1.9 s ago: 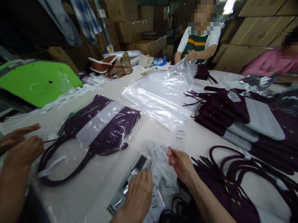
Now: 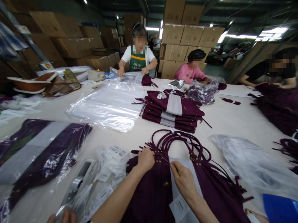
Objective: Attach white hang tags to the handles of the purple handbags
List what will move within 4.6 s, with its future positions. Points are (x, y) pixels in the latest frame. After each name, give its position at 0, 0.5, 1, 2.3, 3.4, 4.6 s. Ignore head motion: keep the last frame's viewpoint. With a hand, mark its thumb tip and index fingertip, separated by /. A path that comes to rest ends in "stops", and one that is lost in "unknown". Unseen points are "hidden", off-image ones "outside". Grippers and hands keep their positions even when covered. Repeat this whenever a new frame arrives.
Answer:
white barcode hang tag: (179, 208) (180, 201) (181, 196) (169, 174) hidden (167, 183)
left hand: (151, 155)/(154, 157) (153, 157)/(155, 159) (152, 161)/(151, 164) (160, 170)/(165, 171) (161, 168)/(165, 167) (158, 166)/(161, 170)
right hand: (171, 163)/(170, 170) (163, 161)/(160, 161) (175, 180)/(172, 168) (171, 173)/(169, 176) (166, 165)/(164, 168) (162, 163)/(163, 168)

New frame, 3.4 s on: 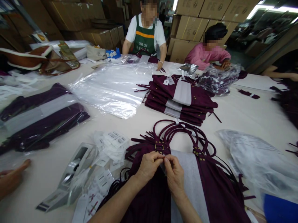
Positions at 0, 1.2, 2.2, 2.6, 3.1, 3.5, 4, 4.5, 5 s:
white barcode hang tag: hidden (167, 176) (164, 167) (162, 164) (160, 171) hidden hidden hidden hidden
left hand: (161, 160)/(165, 159) (157, 158)/(161, 162) (156, 158)/(159, 163) (156, 160)/(160, 162) (147, 156)/(153, 150) (161, 157)/(163, 146) (161, 164)/(166, 151) (158, 162)/(165, 151) (161, 161)/(166, 150)
right hand: (166, 158)/(165, 160) (163, 155)/(163, 160) (161, 157)/(160, 161) (165, 166)/(167, 156) (159, 167)/(160, 169) (138, 181)/(138, 179) (244, 175)/(234, 168) (241, 168)/(233, 164) (253, 170)/(240, 168)

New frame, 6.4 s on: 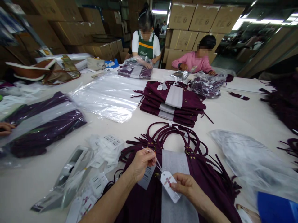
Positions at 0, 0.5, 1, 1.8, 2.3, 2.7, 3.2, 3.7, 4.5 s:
white hang tag with red logo: (170, 186) (160, 182) (171, 179) (169, 178) (167, 175) (162, 168) (156, 165) (155, 164) (154, 155)
left hand: (156, 154)/(154, 156) (157, 165)/(156, 168) (146, 146)/(148, 147) (150, 146)/(152, 143) (151, 148)/(154, 148) (143, 143)/(147, 144) (138, 144)/(143, 143) (144, 145)/(147, 144) (141, 144)/(140, 144)
right hand: (172, 185)/(170, 188) (153, 169)/(150, 166) (158, 148)/(160, 156) (157, 150)/(160, 158) (155, 147)/(154, 153) (153, 149)/(153, 148) (148, 146)/(144, 146) (148, 145)/(145, 147) (148, 151)/(152, 145)

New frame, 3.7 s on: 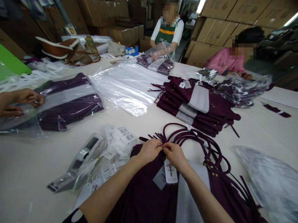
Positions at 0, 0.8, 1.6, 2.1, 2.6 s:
white hang tag with red logo: (171, 171) (173, 163) (167, 169) (166, 167) (165, 166)
left hand: (160, 147)/(163, 147) (160, 147)/(159, 146) (165, 172)/(162, 171) (171, 197)/(172, 176) (171, 185)/(172, 172)
right hand: (164, 148)/(161, 149) (167, 157)/(171, 150) (166, 165)/(168, 167) (166, 163)/(171, 166) (168, 166)/(165, 173)

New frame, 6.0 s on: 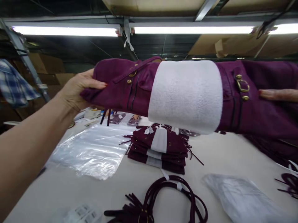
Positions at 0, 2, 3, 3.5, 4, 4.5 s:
purple handbag with white wrap band: (186, 96) (161, 139) stops
left hand: (104, 80)/(107, 74) outside outside outside outside outside
right hand: (253, 94)/(250, 90) outside outside outside/(86, 213) (97, 218)/(92, 218) (96, 219)/(87, 216)

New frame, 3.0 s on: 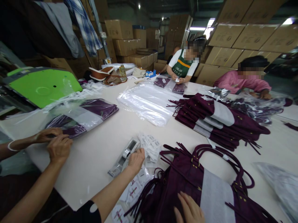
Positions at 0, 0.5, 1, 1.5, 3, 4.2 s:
white barcode hang tag: hidden hidden hidden hidden (156, 143) (176, 134)
left hand: (138, 154)/(141, 153) (137, 156)/(142, 155) (140, 154)/(142, 156) (145, 157)/(146, 158) (151, 140)/(153, 142) (138, 160)/(141, 161)
right hand: (174, 200)/(175, 186) (161, 148)/(153, 140) (163, 146)/(158, 144) (161, 146)/(154, 142) (156, 145)/(156, 144) (166, 127)/(165, 131)

